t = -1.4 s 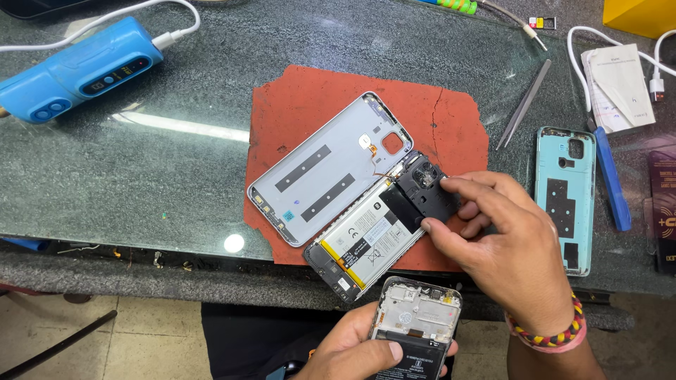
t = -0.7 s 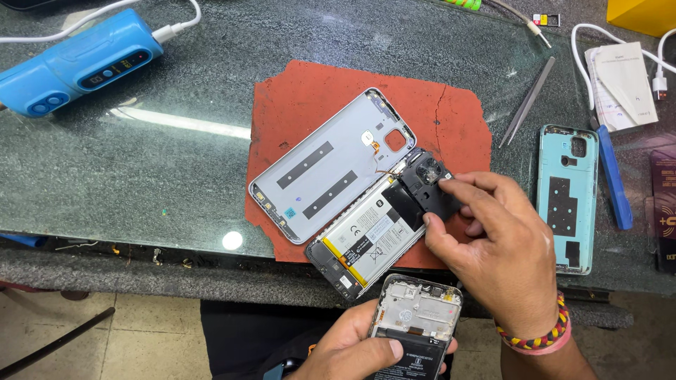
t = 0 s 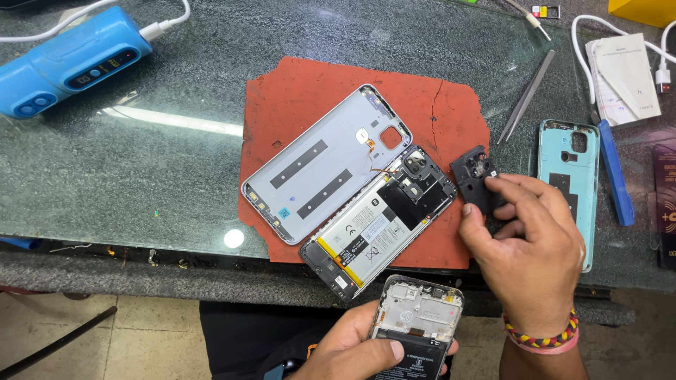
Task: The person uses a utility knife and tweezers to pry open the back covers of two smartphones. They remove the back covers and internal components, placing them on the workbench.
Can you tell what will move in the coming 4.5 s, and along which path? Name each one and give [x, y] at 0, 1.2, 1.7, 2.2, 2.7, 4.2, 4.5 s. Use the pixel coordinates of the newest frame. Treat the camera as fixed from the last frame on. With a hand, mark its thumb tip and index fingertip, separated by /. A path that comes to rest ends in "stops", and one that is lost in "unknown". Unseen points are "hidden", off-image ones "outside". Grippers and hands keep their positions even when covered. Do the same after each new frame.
phone chassis with black battery: [414, 342] [412, 350] [408, 354] [402, 358] [392, 353] [353, 308] [345, 306]
metal tweezers: [527, 95] [527, 95] [527, 95] [527, 95] [527, 95] [569, 288] [570, 362]
left hand: [396, 351]/[433, 317] [410, 346]/[439, 316] [409, 355]/[437, 314] [387, 333]/[431, 311] [349, 291]/[420, 290] [266, 235]/[376, 212] [254, 237]/[364, 208]
right hand: [466, 210]/[490, 181] [467, 206]/[494, 181] [467, 205]/[491, 186] [479, 211]/[498, 190] [442, 333]/[455, 301] [606, 301]/[599, 257] [598, 375]/[584, 335]

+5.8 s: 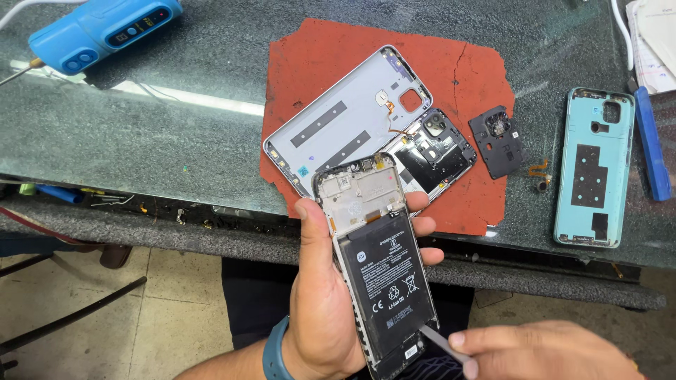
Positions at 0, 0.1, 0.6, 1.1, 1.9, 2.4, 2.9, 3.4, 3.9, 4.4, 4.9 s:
phone chassis with black battery: [379, 265] [376, 264] [370, 266] [359, 287] [336, 291] [334, 289] [334, 289] [336, 286] [377, 277] [392, 287] [400, 300]
metal tweezers: [454, 354] [452, 355] [450, 359] [428, 365] [462, 179] [449, 172] [450, 184] [454, 179] [482, 213] [531, 277] [518, 248]
left hand: [294, 204]/[397, 182] [288, 205]/[393, 183] [275, 208]/[396, 183] [271, 231]/[376, 198] [253, 248]/[345, 216] [250, 246]/[343, 214] [249, 247]/[344, 215] [253, 244]/[345, 210] [301, 215]/[405, 197] [322, 221]/[428, 214] [331, 227]/[438, 231]
right hand: outside/[486, 361] outside/[477, 359] outside/[483, 363] [479, 351]/[468, 344] [431, 197]/[458, 169] [445, 180]/[449, 148] [452, 187]/[432, 168] [457, 183]/[445, 150] [475, 221]/[477, 192] [549, 286]/[545, 259] [476, 280]/[467, 255]

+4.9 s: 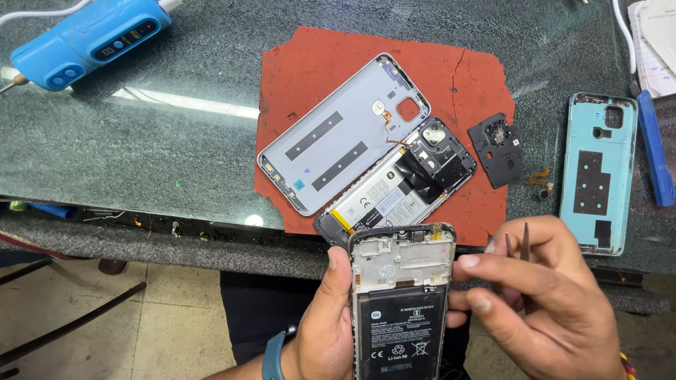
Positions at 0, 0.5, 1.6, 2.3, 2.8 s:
phone chassis with black battery: [399, 316] [402, 316] [462, 244] [537, 160] [528, 157]
metal tweezers: [521, 264] [503, 259] hidden hidden [628, 173]
left hand: [327, 242]/[438, 244] [331, 241]/[438, 246] [357, 234]/[405, 189] [162, 174]/[129, 118] [118, 88]/[103, 47]
right hand: [478, 293]/[468, 268] [469, 294]/[459, 278] [507, 250]/[493, 239] [579, 166]/[567, 161] [579, 169]/[602, 159]

